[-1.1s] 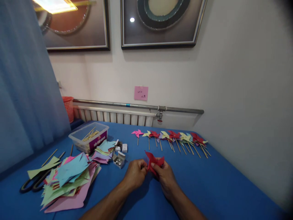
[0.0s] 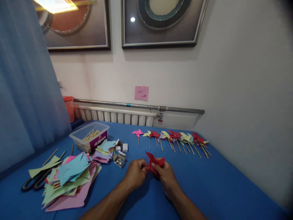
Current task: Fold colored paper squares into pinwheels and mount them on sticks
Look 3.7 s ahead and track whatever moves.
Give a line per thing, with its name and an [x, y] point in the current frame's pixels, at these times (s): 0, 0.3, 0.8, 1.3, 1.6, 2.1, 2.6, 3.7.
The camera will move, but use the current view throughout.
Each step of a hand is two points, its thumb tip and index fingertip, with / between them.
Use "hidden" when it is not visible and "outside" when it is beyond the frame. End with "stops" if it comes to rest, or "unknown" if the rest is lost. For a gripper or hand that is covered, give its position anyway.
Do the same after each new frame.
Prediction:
red paper pinwheel on a stick: [154, 163] [154, 163] [154, 163] [157, 161] [157, 161] [146, 148] [146, 148] [156, 147]
left hand: [145, 169]/[147, 171] [145, 169]/[148, 171] [148, 168]/[148, 171] [149, 174]/[147, 176] [149, 175]/[147, 176] [147, 160]/[142, 165] [149, 160]/[144, 165] [148, 168]/[148, 170]
right hand: [151, 162]/[153, 161] [151, 162]/[153, 161] [151, 161]/[154, 160] [155, 159]/[160, 159] [155, 159]/[159, 159] [155, 158]/[155, 164] [145, 171]/[146, 176] [150, 163]/[150, 168]

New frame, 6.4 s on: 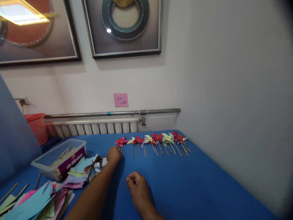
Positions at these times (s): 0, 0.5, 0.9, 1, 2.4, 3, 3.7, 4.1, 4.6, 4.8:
right hand: [128, 178]/[127, 181] [127, 177]/[126, 181] [127, 178]/[126, 182] [127, 178]/[126, 182] [126, 176]/[129, 186] stops

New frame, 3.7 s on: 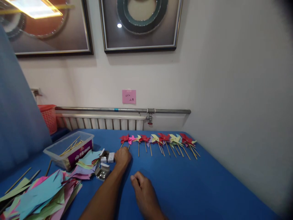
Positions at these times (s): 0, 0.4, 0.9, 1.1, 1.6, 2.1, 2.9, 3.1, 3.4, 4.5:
left hand: [126, 150]/[126, 152] [129, 150]/[128, 152] [130, 152]/[128, 153] [129, 151]/[128, 153] [128, 151]/[128, 153] [128, 152]/[129, 153] [129, 152]/[129, 153] [129, 152]/[129, 153] [129, 161]/[129, 160] [90, 180]/[94, 179]
right hand: [132, 174]/[134, 185] [132, 175]/[134, 186] [132, 175]/[134, 185] [132, 175]/[134, 185] [132, 175]/[133, 185] [132, 175]/[133, 185] [132, 175]/[133, 185] [132, 175]/[133, 185] [134, 172]/[135, 182] [138, 171]/[139, 181]

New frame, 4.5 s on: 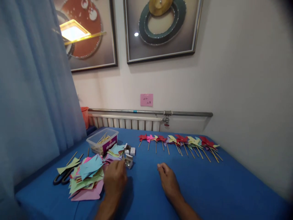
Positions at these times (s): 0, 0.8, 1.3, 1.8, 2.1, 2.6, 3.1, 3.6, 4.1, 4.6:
light blue paper square: [91, 166] [91, 167] [84, 152] [148, 151] [152, 161] [152, 162] [164, 160] [167, 160] [170, 159] [158, 163]
left hand: [120, 164]/[123, 164] [90, 170]/[92, 171] [83, 157]/[80, 157] [144, 145]/[141, 149] [151, 153]/[147, 159] [151, 153]/[147, 158] [145, 146]/[145, 152] [135, 144]/[136, 147] [136, 144]/[137, 148] [149, 150]/[148, 157]
right hand: [157, 163]/[159, 172] [157, 163]/[159, 172] [156, 163]/[159, 172] [160, 161]/[161, 170] [164, 160]/[162, 164] [157, 175]/[152, 157] [167, 158]/[164, 158] [170, 157]/[169, 158] [172, 156]/[173, 157] [161, 159]/[158, 160]

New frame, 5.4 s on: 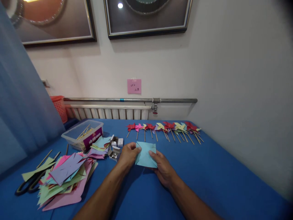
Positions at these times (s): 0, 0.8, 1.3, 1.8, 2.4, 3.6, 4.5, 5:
left hand: [143, 148]/[140, 150] [141, 148]/[142, 149] [142, 152]/[147, 153] [144, 153]/[148, 154] [148, 152]/[143, 155] [146, 155]/[141, 156] stops
right hand: [148, 150]/[146, 150] [147, 151]/[146, 151] [150, 148]/[148, 153] [148, 151]/[147, 152] [147, 152]/[145, 152] [152, 146]/[151, 148] [151, 146]/[150, 150] [149, 149]/[150, 152]

